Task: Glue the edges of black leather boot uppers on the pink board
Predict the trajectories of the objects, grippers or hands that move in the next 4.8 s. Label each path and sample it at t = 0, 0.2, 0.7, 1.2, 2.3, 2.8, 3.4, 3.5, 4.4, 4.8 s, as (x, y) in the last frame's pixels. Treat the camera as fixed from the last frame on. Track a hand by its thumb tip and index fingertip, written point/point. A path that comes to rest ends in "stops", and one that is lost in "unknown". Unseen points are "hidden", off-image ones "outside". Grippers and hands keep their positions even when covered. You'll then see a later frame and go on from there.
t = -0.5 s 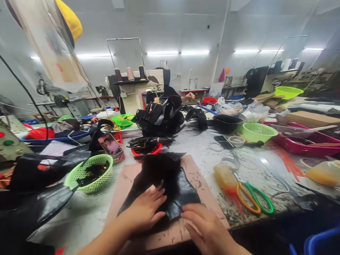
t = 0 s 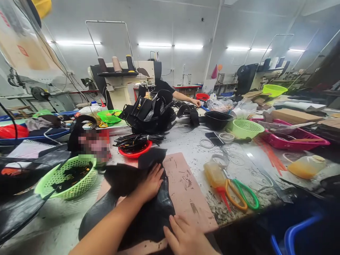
black leather boot upper: (135, 198) (133, 195) (137, 190) (136, 192) (138, 195) (138, 194) (138, 194) (138, 194) (136, 196) (136, 196)
glue bottle with red nozzle: (215, 176) (213, 177) (224, 169) (191, 151) (183, 149) (183, 148) (182, 151) (182, 152) (184, 161) (185, 165)
left hand: (160, 179)/(164, 170) (163, 184)/(168, 177) (162, 176)/(161, 165) stops
right hand: (161, 252)/(164, 224) (204, 171)/(209, 168) (221, 157)/(218, 164) (189, 154)/(191, 151) (180, 148)/(184, 148) (180, 148)/(184, 148) (179, 151)/(183, 150) (180, 152)/(184, 151) (182, 161)/(186, 159) (183, 166)/(188, 164)

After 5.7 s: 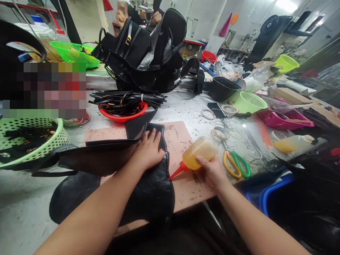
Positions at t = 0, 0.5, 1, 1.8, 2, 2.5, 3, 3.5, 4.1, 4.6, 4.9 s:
black leather boot upper: (123, 166) (123, 167) (124, 165) (124, 170) (126, 170) (139, 175) (166, 238) (108, 172) (126, 164) (127, 167) (128, 163)
glue bottle with red nozzle: (198, 154) (204, 162) (204, 159) (218, 151) (226, 153) stops
left hand: (160, 149)/(159, 134) (161, 149)/(160, 133) (161, 149)/(160, 133) (161, 214)/(158, 211) (138, 231)/(144, 210) (67, 221)/(79, 218) unknown
right hand: (195, 156)/(195, 151) (201, 166)/(199, 159) (200, 165)/(200, 157) (209, 142)/(215, 143) (169, 144)/(166, 121) (163, 143)/(156, 139) (177, 178)/(141, 133) (159, 178)/(157, 157) (167, 127)/(168, 125) (207, 109)/(201, 110) (176, 129)/(173, 125)

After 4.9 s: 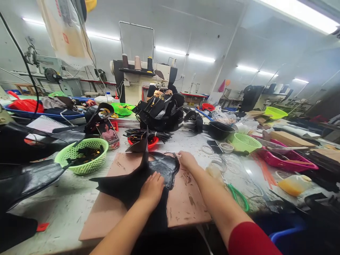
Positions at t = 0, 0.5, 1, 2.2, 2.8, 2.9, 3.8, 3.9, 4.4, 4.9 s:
glue bottle with red nozzle: (215, 172) (215, 172) (219, 172) (201, 163) (201, 163) (201, 163) (199, 165) (199, 165) (195, 163) (194, 164)
left hand: (161, 184)/(163, 181) (165, 187)/(167, 176) (165, 190)/(167, 176) (165, 192)/(168, 178) (165, 192)/(168, 178) (165, 192)/(168, 178) (168, 191)/(169, 178) stops
right hand: (180, 156)/(179, 154) (218, 192)/(227, 202) (218, 165)/(219, 169) (197, 166)/(202, 164) (198, 166)/(203, 163) (198, 166)/(203, 164) (196, 167)/(202, 165) (196, 167)/(201, 165) (194, 166)/(199, 163) (192, 168)/(199, 162)

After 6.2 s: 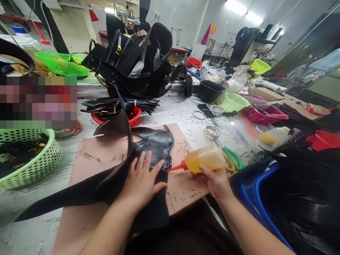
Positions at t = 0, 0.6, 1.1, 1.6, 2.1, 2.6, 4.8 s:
black leather boot upper: (126, 170) (127, 167) (128, 165) (129, 161) (129, 161) (132, 163) (251, 90)
glue bottle with red nozzle: (203, 159) (205, 165) (204, 177) (211, 190) (230, 182) (214, 161) (211, 152)
left hand: (163, 181)/(161, 161) (159, 202)/(161, 165) (158, 213)/(162, 164) (159, 211)/(162, 164) (161, 213)/(163, 164) (158, 219)/(160, 167) unknown
right hand: (200, 164)/(203, 155) (201, 171)/(202, 160) (201, 185)/(202, 173) (208, 202)/(208, 189) (235, 196)/(225, 177) (204, 150)/(209, 144) outside

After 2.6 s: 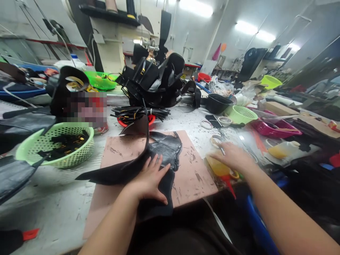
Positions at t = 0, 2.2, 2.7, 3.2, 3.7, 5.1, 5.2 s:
black leather boot upper: (142, 163) (253, 104) stops
glue bottle with red nozzle: (218, 165) (215, 157) (215, 157) (215, 157) (215, 157) (221, 157) (225, 144)
black leather boot upper: hidden hidden outside (171, 145) (164, 156) (142, 160) (146, 159)
right hand: (209, 153)/(213, 149) outside outside (182, 163)/(182, 162) (181, 213)/(175, 206) (220, 148)/(217, 152) (227, 138)/(218, 142)

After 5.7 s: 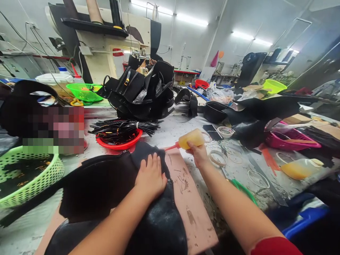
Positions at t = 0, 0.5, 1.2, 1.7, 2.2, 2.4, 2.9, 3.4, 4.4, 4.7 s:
glue bottle with red nozzle: (190, 140) (188, 141) (189, 141) (189, 145) (194, 153) (195, 156) (197, 159) (202, 170) (219, 196) (218, 191)
right hand: (188, 141)/(189, 139) (185, 141)/(187, 140) (185, 141)/(187, 140) (187, 146)/(187, 145) (192, 154)/(193, 153) (194, 157)/(195, 155) (194, 162)/(195, 158) (200, 173)/(200, 169) (219, 201)/(215, 184) (218, 198)/(214, 181)

